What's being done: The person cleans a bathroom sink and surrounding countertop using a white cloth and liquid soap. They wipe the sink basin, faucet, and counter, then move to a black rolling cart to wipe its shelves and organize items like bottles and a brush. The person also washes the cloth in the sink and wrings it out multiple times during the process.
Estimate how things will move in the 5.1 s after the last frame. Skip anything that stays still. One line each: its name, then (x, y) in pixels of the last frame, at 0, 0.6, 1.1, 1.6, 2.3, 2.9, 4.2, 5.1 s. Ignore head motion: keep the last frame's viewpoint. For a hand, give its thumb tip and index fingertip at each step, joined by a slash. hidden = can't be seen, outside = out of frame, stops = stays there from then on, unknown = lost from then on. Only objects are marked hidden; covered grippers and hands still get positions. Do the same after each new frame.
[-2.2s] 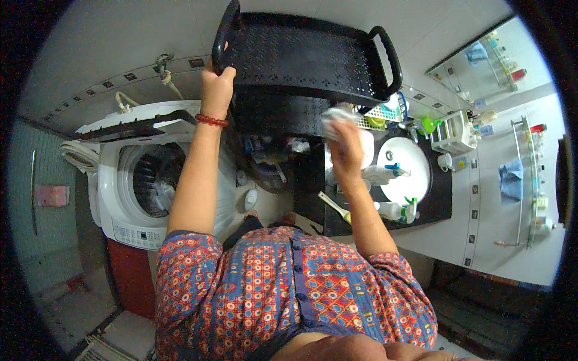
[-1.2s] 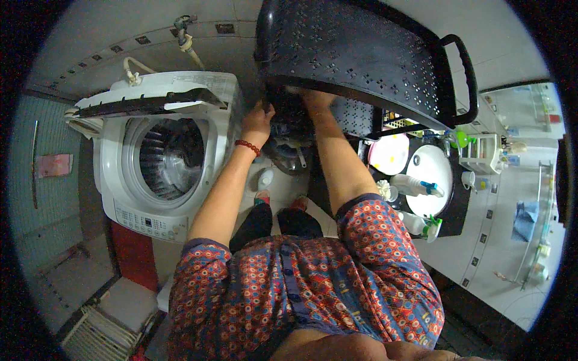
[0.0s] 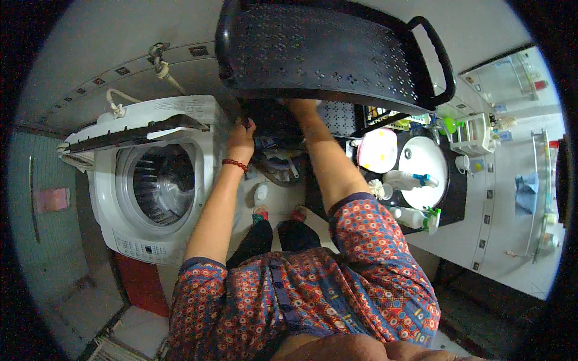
white cloth: hidden (333, 108) (317, 181) (374, 241) (382, 247) (427, 188) (435, 187) (443, 176)
white spray bottle with blue trigger: (404, 180) (404, 180) (404, 180) (404, 180) (412, 176) (433, 193) (452, 172) (440, 190)
left hand: (252, 127)/(248, 122) (258, 121)/(251, 119) (249, 125)/(240, 118) (352, 187)/(351, 179) (407, 182)/(409, 173) (430, 188)/(433, 174) (423, 175)/(414, 162) (419, 195)/(421, 173)
right hand: (281, 88)/(288, 73) (330, 111)/(333, 105) (328, 191)/(325, 173) (376, 244)/(378, 237) (386, 252)/(389, 246) (438, 191)/(433, 176) (456, 183)/(450, 159) (468, 167)/(455, 165)

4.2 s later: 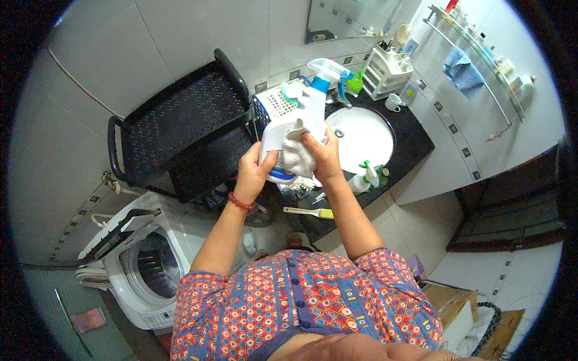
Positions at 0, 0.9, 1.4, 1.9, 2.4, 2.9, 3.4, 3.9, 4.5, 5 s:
white cloth: (298, 152) (296, 139) (302, 130) (317, 168) (305, 192) (311, 211) (346, 227) (363, 190) (412, 172) (373, 176)
white spray bottle with blue trigger: (296, 131) (292, 153) (288, 178) (222, 182) (208, 167) (179, 172) stops
white spray bottle with green trigger: (363, 180) (363, 180) (363, 180) (363, 180) (363, 180) (363, 180) (363, 180) (359, 180) (361, 160) (336, 181)
left hand: (278, 152)/(277, 147) (293, 168)/(289, 150) (289, 194)/(285, 173) (230, 212)/(218, 192) (204, 175)/(196, 166) (183, 167)/(168, 169) (192, 187)/(177, 183) (316, 202)/(319, 194) (363, 196)/(351, 165) (315, 196)/(347, 195)
right hand: (306, 135)/(303, 120) (309, 114)/(305, 121) (299, 127)/(318, 125) (320, 142)/(314, 144) (309, 168)/(302, 170) (316, 186)/(309, 188) (344, 221)/(348, 205) (373, 179)/(376, 174) (440, 161)/(431, 147) (367, 155)/(335, 145)

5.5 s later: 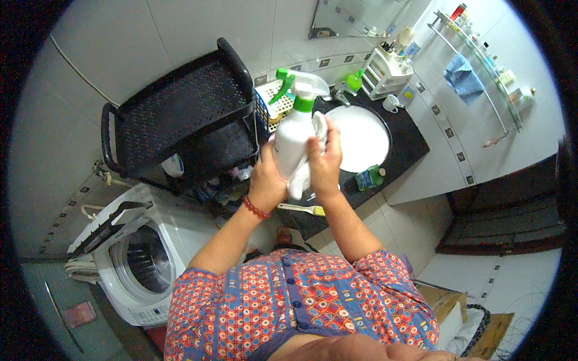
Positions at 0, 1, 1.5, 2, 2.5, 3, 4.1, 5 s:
white cloth: (309, 158) (290, 187) (311, 200) (326, 222) (369, 208) (379, 205) (264, 218) (301, 223)
white spray bottle with green trigger: (294, 134) (240, 182) (201, 150) stops
green liquid bottle: (369, 178) (369, 178) (369, 178) (369, 178) (371, 178) (360, 180) (255, 197) (232, 130)
left hand: (300, 168)/(276, 141) (256, 210)/(241, 190) (206, 142)/(187, 142) (203, 149)/(183, 147) (239, 196)/(238, 185) (334, 205)/(332, 170) (261, 215)/(249, 192) (242, 123)/(231, 128)
right hand: (310, 134)/(322, 117) (316, 158)/(312, 174) (329, 174)/(324, 191) (339, 199)/(334, 212) (370, 189)/(387, 182) (373, 189)/(371, 177) (250, 166)/(248, 177) (299, 230)/(297, 216)

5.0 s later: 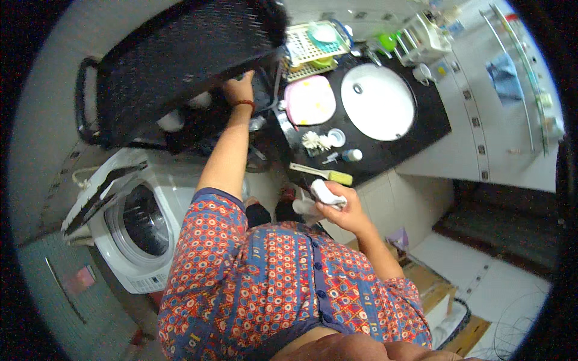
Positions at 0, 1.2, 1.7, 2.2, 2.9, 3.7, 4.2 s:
white cloth: (321, 199) (350, 172) (343, 179) (361, 184) (366, 174) (370, 165) (350, 153)
small bottle with white cap: (351, 155) (345, 163) (218, 101) (203, 116) (192, 125) stops
glass vase with white flowers: (315, 143) (315, 143) (315, 143) (315, 143) (315, 143) (302, 138) (151, 24)
left hand: (253, 69)/(238, 75) (332, 175)/(342, 147) (229, 104)/(216, 95) (212, 120)/(196, 110) (275, 167)/(270, 149) (306, 163)/(298, 140) (164, 52)/(147, 32)
right hand: (318, 207)/(316, 189) (338, 169)/(349, 154) (345, 169)/(354, 154) (369, 174)/(376, 164) (366, 170)/(370, 161) (375, 158)/(379, 152) (353, 141)/(357, 134)

